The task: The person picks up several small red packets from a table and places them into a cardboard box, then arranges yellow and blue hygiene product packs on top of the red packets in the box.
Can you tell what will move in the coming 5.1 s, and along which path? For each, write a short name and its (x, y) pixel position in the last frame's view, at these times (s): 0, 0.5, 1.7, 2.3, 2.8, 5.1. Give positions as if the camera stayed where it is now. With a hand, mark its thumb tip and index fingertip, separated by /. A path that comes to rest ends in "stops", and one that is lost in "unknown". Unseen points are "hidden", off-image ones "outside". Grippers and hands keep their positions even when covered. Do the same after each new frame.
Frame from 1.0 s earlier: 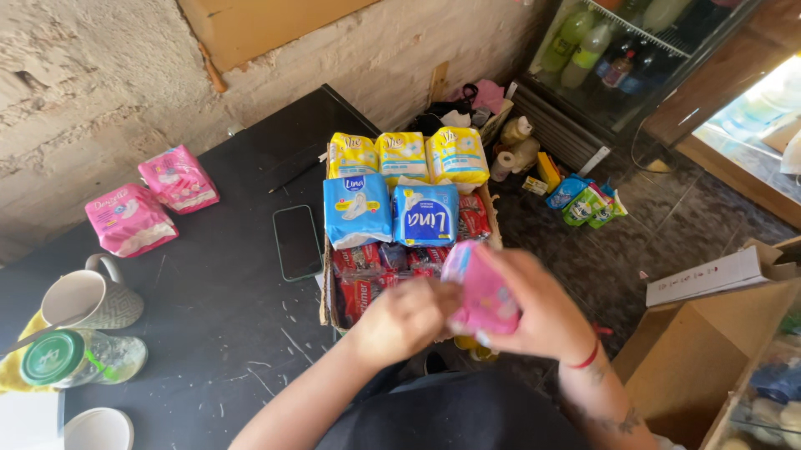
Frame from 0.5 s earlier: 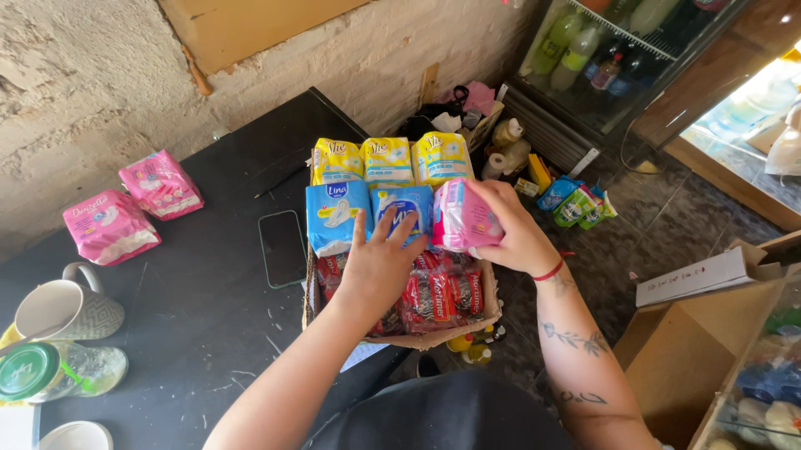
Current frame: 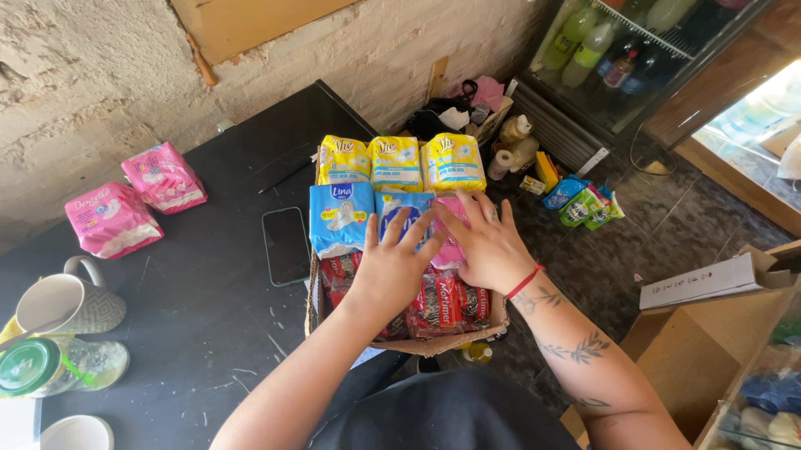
pink Doncella pad pack: (451, 230) (456, 225) (470, 218) stops
pink Doncella pad pack: (111, 220) (111, 220) (111, 220) (128, 227) (37, 151) (351, 285)
left hand: (420, 256)/(443, 234) (423, 250)/(427, 210) (218, 434)/(201, 419) (248, 440)/(240, 435) (242, 403)/(233, 385) (212, 196)/(172, 164)
right hand: (467, 264)/(437, 208) (425, 293)/(441, 202) (158, 204)/(96, 161) (161, 253)/(102, 200) (70, 194)/outside unknown

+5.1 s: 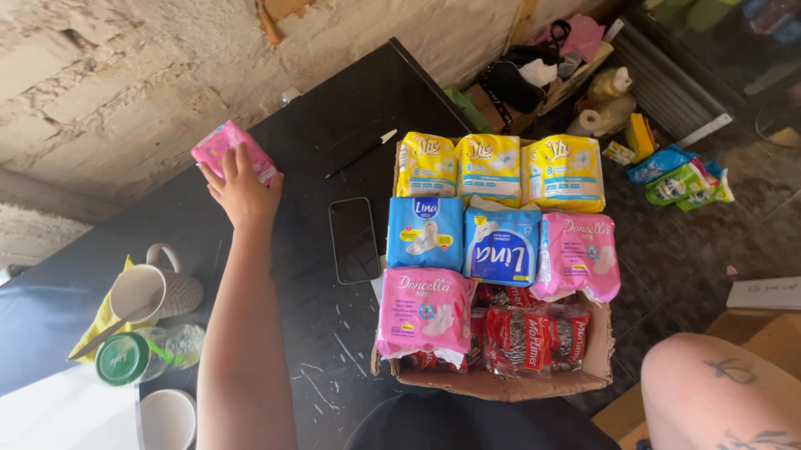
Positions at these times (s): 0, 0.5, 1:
pink Doncella pad pack: (234, 156) (262, 188) (368, 208)
left hand: (279, 178)/(240, 145) (288, 204)/(240, 168) (388, 225)/(318, 160)

